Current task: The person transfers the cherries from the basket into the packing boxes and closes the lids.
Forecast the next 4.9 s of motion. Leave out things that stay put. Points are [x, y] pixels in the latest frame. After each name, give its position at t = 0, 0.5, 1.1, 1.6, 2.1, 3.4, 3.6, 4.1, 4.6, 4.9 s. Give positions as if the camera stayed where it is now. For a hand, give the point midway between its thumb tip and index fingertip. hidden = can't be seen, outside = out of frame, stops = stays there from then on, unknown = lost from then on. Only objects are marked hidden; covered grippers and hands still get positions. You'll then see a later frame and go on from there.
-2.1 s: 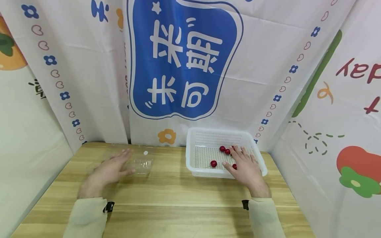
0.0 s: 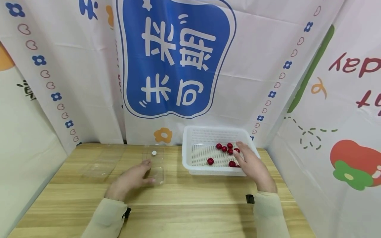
red cherry: [232, 164] [232, 164] [232, 164] [232, 164] [231, 161] [223, 155] [219, 155] [209, 155] [198, 157] [190, 159]
right hand: [230, 146] [224, 148] [221, 153] [223, 161] [224, 165] [214, 157] [211, 157] [201, 156] [190, 158] [182, 159]

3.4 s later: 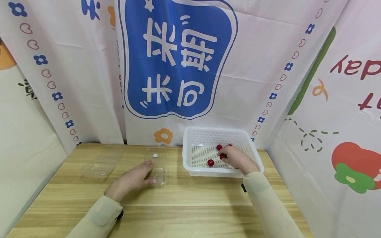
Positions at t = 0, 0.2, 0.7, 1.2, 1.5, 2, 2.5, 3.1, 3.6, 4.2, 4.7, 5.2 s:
red cherry: [223, 156] [220, 156] [209, 156] [198, 158] [191, 160] [180, 163] [171, 169] [164, 176] [161, 177] stops
right hand: [215, 158] [211, 158] [201, 157] [190, 158] [183, 160] [172, 163] [163, 169] [157, 177] [154, 177] [153, 177] [158, 167] [168, 159]

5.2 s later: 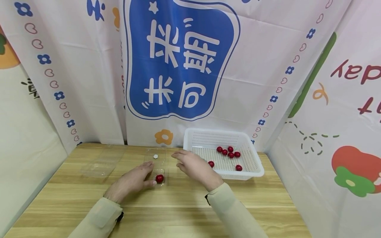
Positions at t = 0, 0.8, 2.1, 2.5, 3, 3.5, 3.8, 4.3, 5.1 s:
red cherry: [211, 164] [211, 164] [211, 164] [209, 163] [208, 159] [204, 156] [201, 155] [196, 154] [182, 157]
right hand: [169, 160] [191, 157] [202, 164] [203, 166] [201, 161] [197, 158] [194, 157] [188, 155] [174, 158]

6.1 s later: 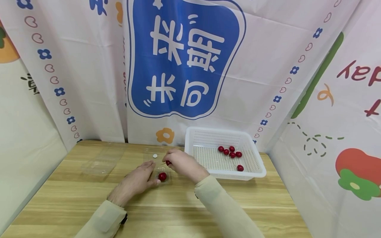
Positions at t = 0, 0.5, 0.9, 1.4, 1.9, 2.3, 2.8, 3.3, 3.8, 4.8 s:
red cherry: [168, 163] [164, 167] stops
right hand: [161, 164] [158, 168] [157, 169] [158, 166] [168, 158] [180, 156] [193, 156] [204, 157] [213, 159] [228, 165]

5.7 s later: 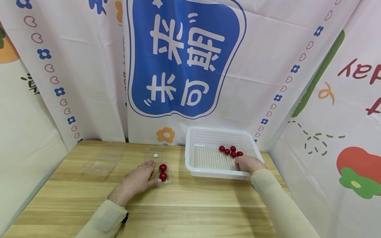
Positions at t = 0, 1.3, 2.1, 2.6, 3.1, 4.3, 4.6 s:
red cherry: [238, 166] [213, 156] [201, 154] [194, 153] [186, 153] [162, 164] [160, 168]
right hand: [236, 170] [206, 160] [192, 157] [185, 156] [177, 155] [153, 166] [152, 169]

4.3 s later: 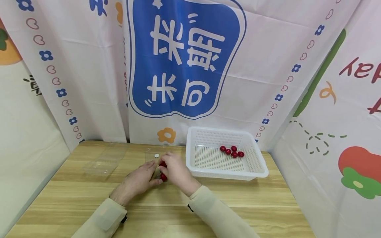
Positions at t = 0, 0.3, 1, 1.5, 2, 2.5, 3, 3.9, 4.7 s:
red cherry: [163, 165] [160, 168] [158, 173] stops
right hand: [154, 166] [153, 169] [156, 164] [165, 153] [181, 147] [196, 145] [207, 145] [222, 152] [225, 158]

